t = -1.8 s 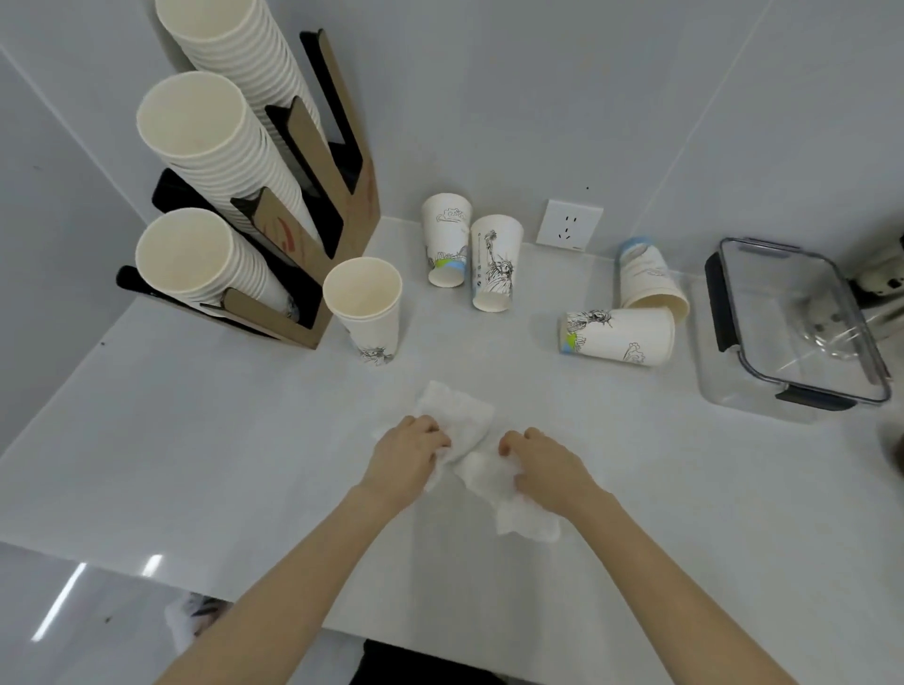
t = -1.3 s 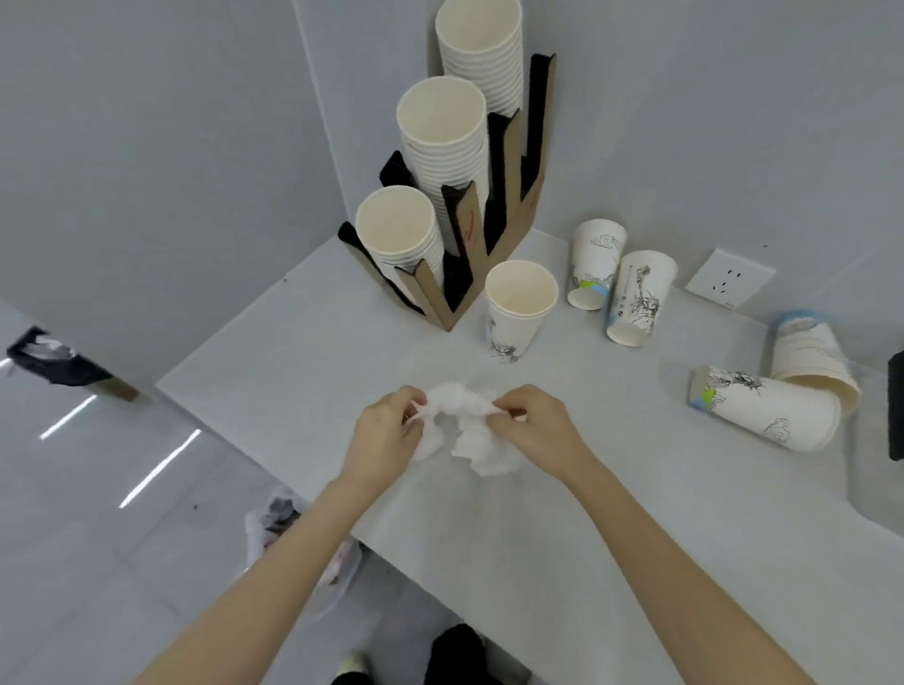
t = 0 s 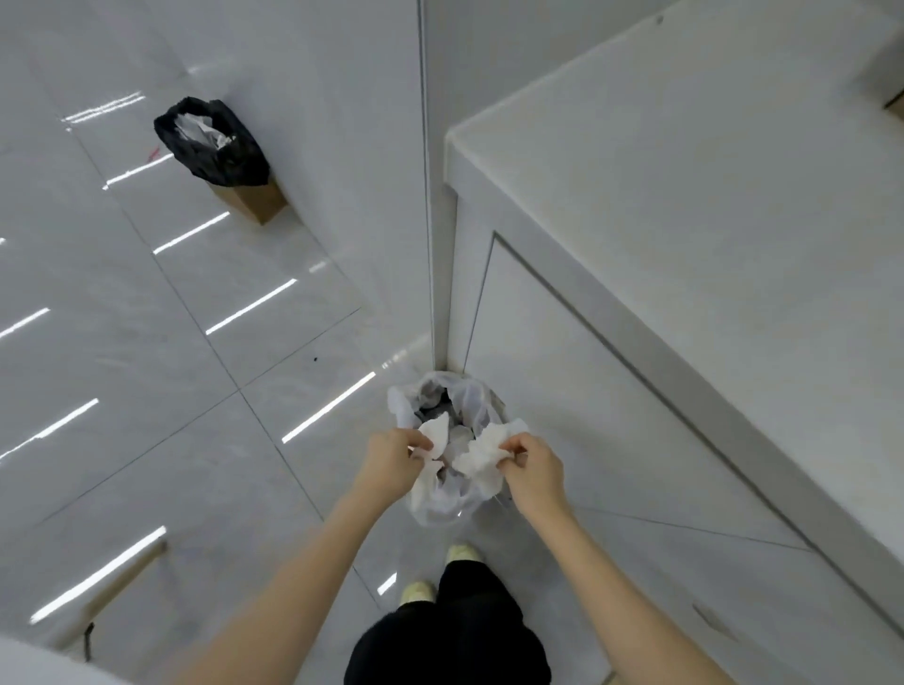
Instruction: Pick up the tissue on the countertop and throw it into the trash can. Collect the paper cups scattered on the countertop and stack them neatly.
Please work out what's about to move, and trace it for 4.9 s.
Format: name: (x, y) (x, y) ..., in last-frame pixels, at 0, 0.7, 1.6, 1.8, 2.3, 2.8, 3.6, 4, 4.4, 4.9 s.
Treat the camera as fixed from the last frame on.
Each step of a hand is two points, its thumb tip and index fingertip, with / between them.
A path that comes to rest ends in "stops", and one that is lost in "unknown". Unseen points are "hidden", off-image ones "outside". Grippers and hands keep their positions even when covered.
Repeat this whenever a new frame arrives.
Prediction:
crumpled white tissue: (484, 452) (462, 464) hidden hidden hidden hidden hidden hidden hidden hidden
left hand: (411, 454)/(427, 445) (442, 454)/(438, 421) outside unknown
right hand: (504, 461)/(499, 455) (479, 461)/(473, 429) unknown

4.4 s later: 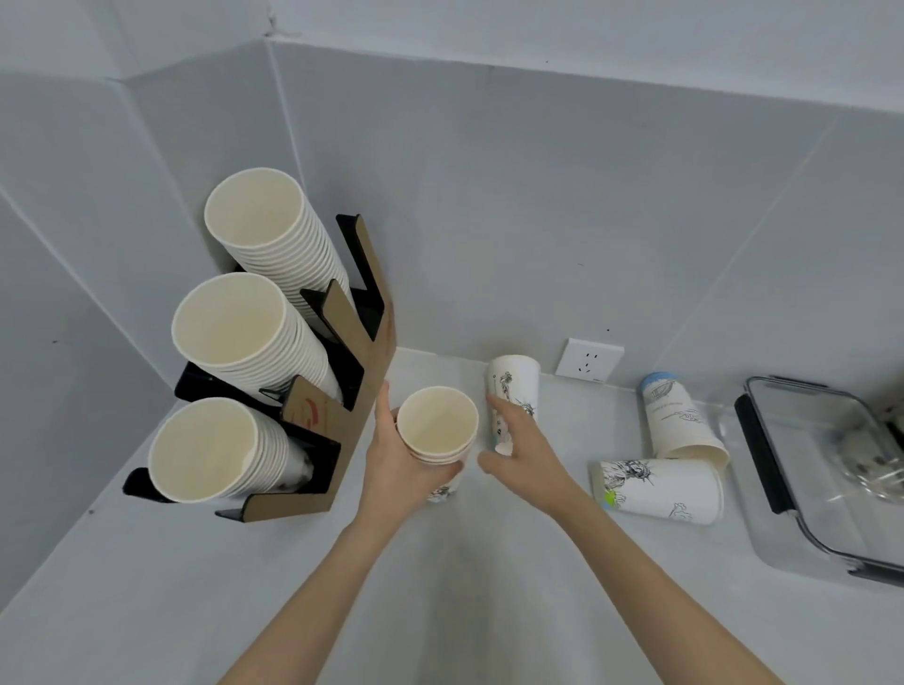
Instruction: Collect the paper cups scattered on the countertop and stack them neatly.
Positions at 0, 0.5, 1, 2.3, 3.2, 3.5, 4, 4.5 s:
white paper cup with black sketch: (441, 460) (452, 459) (454, 459) (558, 488) stops
white paper cup with green and blue print: (438, 428) (451, 426) (455, 427) (563, 481) stops
white paper cup with giraffe drawing: (513, 395) (501, 398) (523, 323) (563, 451) (560, 477) stops
white paper cup with sketch and green patch: (660, 489) (660, 489) (660, 489) (663, 429) (554, 446) (554, 447) (554, 448) (553, 472)
white paper cup with blue base: (681, 419) (681, 419) (681, 419) (681, 419) (681, 419) (671, 418) (655, 384) (577, 426)
left hand: (471, 464)/(388, 379) (476, 462)/(418, 389) (479, 466)/(439, 400) (580, 498)/(545, 419) (579, 501)/(544, 423) (578, 504)/(543, 417) (578, 506)/(536, 424) (582, 503)/(560, 437)
right hand: (479, 454)/(487, 395) (487, 410)/(524, 403) (493, 363)/(531, 321) (706, 401)/(703, 374) (651, 422)/(629, 403) (680, 465)/(659, 418) (706, 366)/(697, 346) (614, 388)/(592, 375)

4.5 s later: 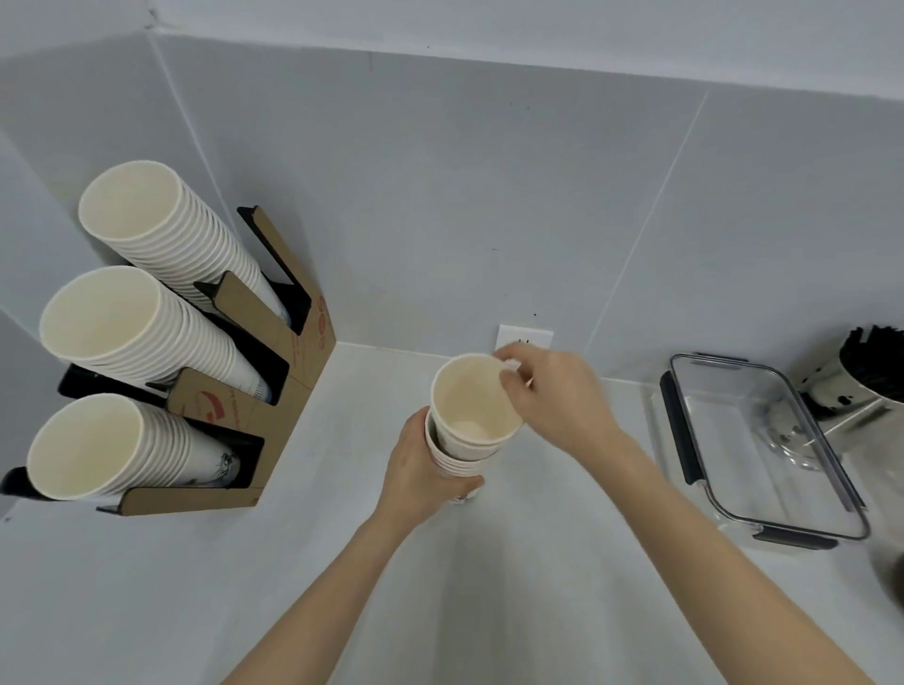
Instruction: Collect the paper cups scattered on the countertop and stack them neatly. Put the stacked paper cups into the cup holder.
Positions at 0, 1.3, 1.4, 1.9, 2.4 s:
white paper cup with black sketch: (460, 472) outside outside (45, 500) (35, 478)
white paper cup with green and blue print: (460, 466) outside outside (40, 494) (30, 471)
white paper cup with giraffe drawing: (460, 460) outside outside (38, 486) (24, 463)
white paper cup with sketch and green patch: (459, 453) outside outside (28, 479) (21, 455)
white paper cup with blue base: (475, 405) outside outside (17, 449) (2, 431)
left hand: (485, 481)/(462, 418) outside (7, 478)/outside (101, 487)/(1, 401) (31, 461)/outside
right hand: (508, 367)/(490, 355) outside outside (58, 429)/(46, 402) outside

